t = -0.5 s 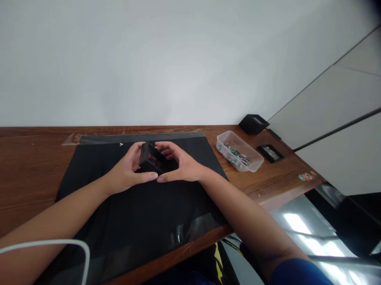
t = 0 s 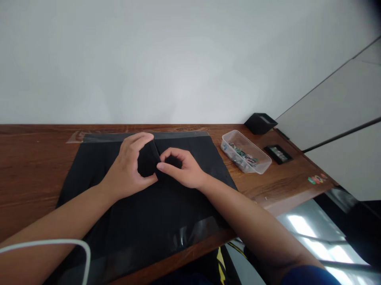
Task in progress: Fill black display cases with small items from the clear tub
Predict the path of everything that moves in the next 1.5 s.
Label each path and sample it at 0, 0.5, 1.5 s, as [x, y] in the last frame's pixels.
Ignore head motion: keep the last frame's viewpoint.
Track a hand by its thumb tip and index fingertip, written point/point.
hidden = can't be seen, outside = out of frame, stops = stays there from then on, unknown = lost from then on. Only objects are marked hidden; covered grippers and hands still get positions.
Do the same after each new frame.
left hand: [157, 170]/[153, 137] [159, 167]/[155, 139] [158, 182]/[162, 149]
right hand: [157, 167]/[162, 164] [159, 173]/[167, 174] [159, 188]/[165, 183]

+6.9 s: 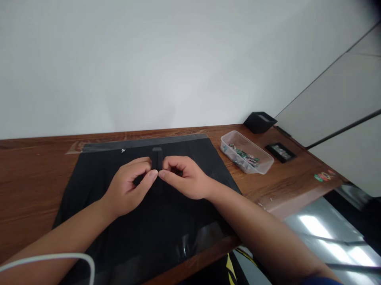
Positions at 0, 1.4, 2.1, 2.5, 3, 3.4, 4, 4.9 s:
black display case with clear window: [157, 166] [166, 157] [163, 152] [154, 148] [150, 159] [152, 158] [157, 160] [156, 160]
left hand: [153, 169]/[146, 185] [164, 175]/[160, 163] [157, 169]/[156, 146] [152, 159]/[139, 138] [156, 164]/[144, 140] [157, 163]/[145, 139] [160, 171]/[153, 146] [162, 178]/[149, 146]
right hand: [153, 179]/[171, 178] [166, 162]/[175, 168] [156, 164]/[171, 166] [152, 169]/[161, 172] [161, 171]/[158, 166] [161, 180]/[160, 173] [159, 178]/[168, 168] [166, 181]/[171, 173]

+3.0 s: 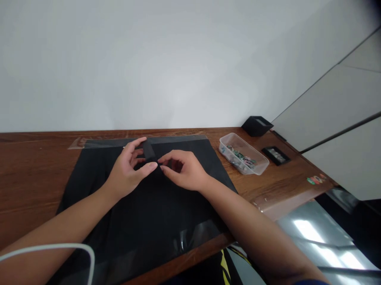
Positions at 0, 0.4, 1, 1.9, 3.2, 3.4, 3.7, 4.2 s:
black display case with clear window: [152, 157] [154, 156] [158, 158] [158, 158] [158, 159] [158, 159] [159, 161] [158, 165]
left hand: [157, 161]/[147, 138] [159, 160]/[147, 137] [161, 168]/[154, 144] [162, 175]/[151, 144] [164, 173]/[153, 147] [165, 172]/[153, 147] [166, 174]/[154, 148] [163, 179]/[155, 143]
right hand: [162, 168]/[159, 163] [162, 177]/[161, 170] [161, 174]/[169, 165] [166, 178]/[172, 171] [166, 178]/[170, 171] [168, 178]/[170, 169] [168, 180]/[167, 166] [168, 185]/[165, 174]

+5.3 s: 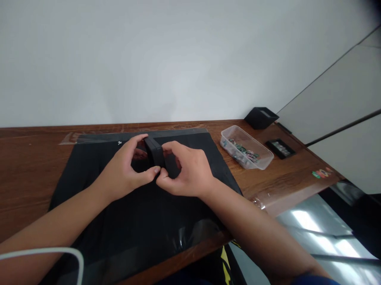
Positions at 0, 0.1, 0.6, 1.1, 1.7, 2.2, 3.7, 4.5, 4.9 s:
black display case with clear window: [155, 155] [155, 155] [154, 156] [152, 155] [155, 156] [157, 155] [156, 165] [161, 151] [151, 161]
left hand: [159, 165]/[148, 136] [159, 166]/[149, 137] [156, 165]/[150, 136] [154, 165]/[148, 136] [150, 162]/[141, 160] [150, 159]/[142, 176] [155, 157]/[156, 177] [149, 156]/[151, 150] [148, 159]/[154, 154]
right hand: [163, 169]/[159, 152] [162, 169]/[159, 152] [159, 171]/[158, 150] [158, 171]/[154, 153] [155, 168]/[161, 165] [148, 174]/[165, 175] [146, 172]/[165, 180] [168, 152]/[176, 176] [159, 157]/[168, 167]

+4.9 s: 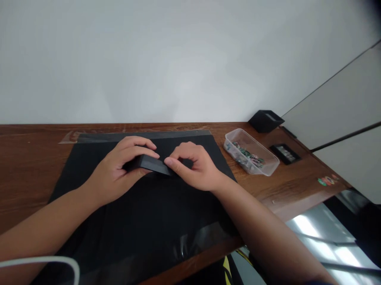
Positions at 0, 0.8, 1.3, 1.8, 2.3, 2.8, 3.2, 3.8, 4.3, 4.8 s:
black display case with clear window: [154, 165] [159, 158] [162, 164] [157, 165] [166, 154] [163, 161] [160, 176] [167, 170] [169, 181] [171, 189]
left hand: [150, 162]/[156, 157] [158, 169]/[157, 143] [155, 178]/[157, 148] [151, 181]/[149, 154] [159, 164]/[160, 166] [163, 168]/[156, 184] [161, 180]/[144, 196] [156, 181]/[156, 171] [173, 202]/[165, 178] [174, 206]/[164, 177]
right hand: [162, 162]/[172, 172] [162, 179]/[173, 181] [161, 186]/[173, 188] [158, 187]/[165, 190] [164, 162]/[177, 170] [164, 177]/[173, 181] [156, 192]/[172, 194] [164, 166]/[179, 174] [164, 171]/[179, 177] [165, 177]/[182, 184]

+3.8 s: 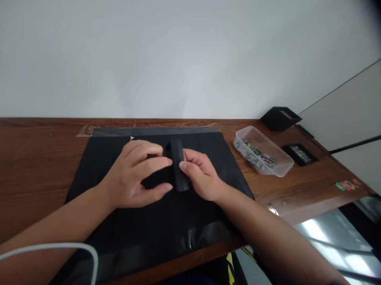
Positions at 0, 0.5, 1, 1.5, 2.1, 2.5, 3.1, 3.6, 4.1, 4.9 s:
black display case with clear window: [178, 165] [180, 176] [181, 184] [183, 189] [183, 181] [184, 179] [185, 184] [185, 189] [185, 188] [179, 192]
left hand: [167, 175]/[167, 166] [182, 197]/[175, 173] [184, 201]/[175, 172] [185, 198]/[177, 184] [183, 185]/[174, 178] [184, 183]/[176, 176] [181, 181]/[175, 182] [186, 191]/[180, 184] [189, 200]/[175, 182] [176, 187]/[171, 188]
right hand: [176, 162]/[190, 170] [175, 166]/[189, 173] [176, 172]/[192, 180] [178, 178]/[188, 187] [180, 177]/[199, 181] [183, 172]/[198, 179] [177, 172]/[196, 182] [181, 175]/[193, 184] [174, 176]/[187, 187] [168, 187]/[183, 188]

